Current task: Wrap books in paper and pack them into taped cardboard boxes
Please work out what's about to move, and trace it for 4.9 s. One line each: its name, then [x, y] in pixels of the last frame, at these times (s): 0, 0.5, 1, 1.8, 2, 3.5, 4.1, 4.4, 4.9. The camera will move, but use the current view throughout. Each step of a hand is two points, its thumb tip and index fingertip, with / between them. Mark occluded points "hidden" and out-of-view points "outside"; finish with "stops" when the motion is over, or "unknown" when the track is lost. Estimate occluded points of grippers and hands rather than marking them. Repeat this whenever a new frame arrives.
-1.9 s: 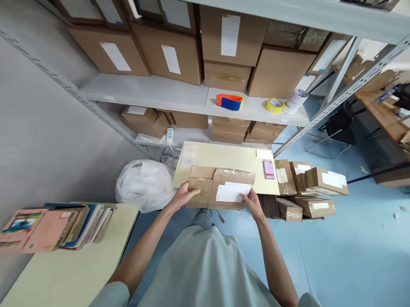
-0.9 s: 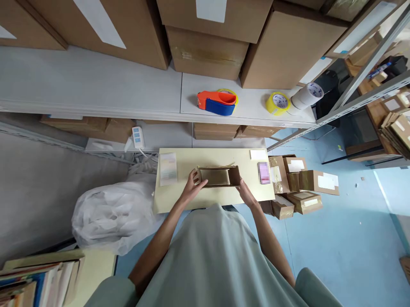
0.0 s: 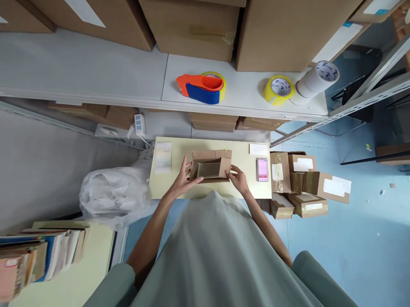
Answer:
small brown cardboard box with white label: [211, 166] [210, 170] [212, 170] [212, 169] [215, 169] [216, 178] [207, 173] [213, 170] [217, 168]
left hand: [202, 177]/[184, 154] [202, 176]/[198, 165] [203, 167]/[198, 161] [218, 166]/[218, 168] [210, 163]/[209, 166] [138, 146]/[136, 147] [193, 173]/[191, 162] [198, 173]/[201, 165] [201, 171]/[204, 164]
right hand: [226, 170]/[227, 165] [232, 166]/[227, 166] [229, 167]/[229, 165] [226, 168]/[230, 164] [229, 166]/[231, 165] [232, 172]/[234, 174] [226, 173]/[232, 162] [228, 173]/[228, 165] [234, 169]/[232, 163]

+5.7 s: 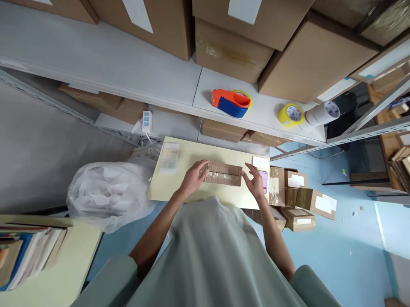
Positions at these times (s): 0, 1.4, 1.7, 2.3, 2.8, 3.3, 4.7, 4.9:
small brown cardboard box with white label: [224, 174] [224, 174] [224, 174] [214, 172] [219, 173] [222, 173] [224, 177] [223, 178]
orange and blue tape dispenser: [231, 102] [227, 154] [226, 164] [218, 173] [221, 169] [214, 170] [238, 179] [239, 179]
left hand: [208, 169]/[210, 162] [190, 153]/[195, 140] [199, 158]/[203, 159] [201, 165]/[203, 170] [200, 166]/[201, 171] [207, 169]/[206, 173] [209, 182]/[211, 171] [209, 181]/[211, 172]
right hand: [242, 170]/[243, 163] [221, 166]/[229, 154] [224, 178]/[230, 161] [214, 176]/[230, 176] [213, 169]/[236, 171] [208, 170]/[227, 171] [232, 179]/[246, 180] [233, 180]/[244, 179]

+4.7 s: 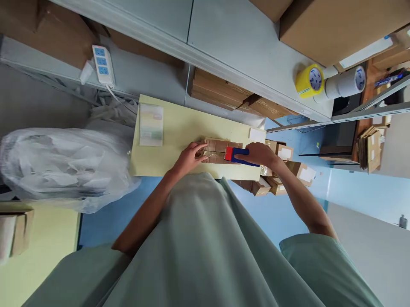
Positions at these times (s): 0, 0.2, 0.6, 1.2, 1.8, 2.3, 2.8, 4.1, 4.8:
small brown cardboard box with white label: [219, 151] [220, 152] [220, 150] [222, 151] [214, 154] [205, 153] [201, 153] [204, 153] [209, 155]
orange and blue tape dispenser: [240, 155] [240, 155] [239, 154] [248, 158] [263, 166] [251, 165] [243, 162] [237, 157] [265, 47]
left hand: [205, 157]/[207, 145] [205, 156]/[207, 145] [208, 151]/[203, 145] [210, 143]/[208, 144] [199, 145]/[198, 146] [190, 149]/[188, 149] [185, 151]/[183, 151] [226, 159]/[227, 146] [264, 71]/[272, 37]
right hand: [234, 156]/[247, 157] [235, 156]/[244, 154] [236, 155]/[240, 152] [247, 157]/[252, 160] [261, 166]/[269, 171] [250, 165]/[255, 169] [242, 163]/[246, 163] [232, 159]/[234, 159] [256, 46]/[266, 49]

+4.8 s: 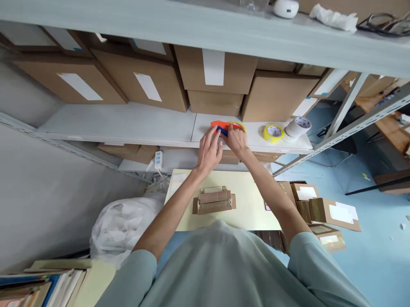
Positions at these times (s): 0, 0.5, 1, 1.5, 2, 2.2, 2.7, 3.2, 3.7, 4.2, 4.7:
small brown cardboard box with white label: [215, 201] [215, 201] [215, 198] [216, 197] [223, 191] [225, 195] [225, 197] [224, 191] [225, 196] stops
left hand: [220, 142]/[222, 128] [196, 186]/[195, 178] [209, 201]/[202, 203] [201, 199]/[202, 202] [206, 198]/[206, 199] [206, 210]/[207, 209] [209, 194]/[208, 187] [212, 196]/[207, 197] [211, 209]/[201, 193] [212, 213]/[203, 199] [211, 212]/[209, 206]
right hand: [221, 131]/[230, 129] [228, 165]/[231, 161] [226, 200]/[232, 198] [231, 194]/[233, 199] [239, 199]/[240, 200] [241, 210]/[239, 210] [240, 193]/[241, 191] [243, 195]/[242, 198] [246, 192]/[247, 183] [237, 181]/[236, 179] [234, 184]/[234, 185]

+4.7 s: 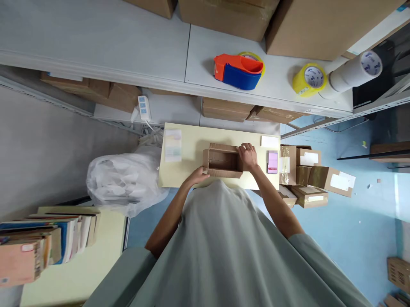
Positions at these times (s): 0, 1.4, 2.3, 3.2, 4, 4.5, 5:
book wrapped in white paper: [173, 146] hidden [235, 161] [229, 160] [229, 160] [229, 160] hidden
right hand: [238, 147]/[236, 148] [243, 162]/[239, 161] [249, 164]/[245, 162] [249, 165]/[249, 159] [235, 170]/[237, 164] [241, 163]/[244, 155] [244, 167]/[243, 159]

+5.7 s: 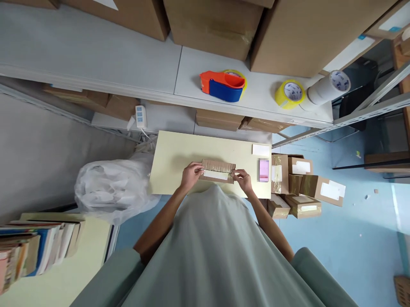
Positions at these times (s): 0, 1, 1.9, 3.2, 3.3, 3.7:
orange and blue tape dispenser: [224, 85] [222, 87] [203, 160] [204, 185] [203, 187] [210, 187]
left hand: [203, 170]/[204, 168] [190, 125]/[199, 125] [165, 163]/[170, 155] [178, 182]/[186, 181] [182, 180]/[189, 183] [188, 177]/[194, 181]
right hand: [232, 173]/[232, 172] [216, 94]/[228, 80] [198, 173]/[209, 162] [200, 194]/[208, 181] [198, 193]/[211, 188] [203, 189]/[223, 191]

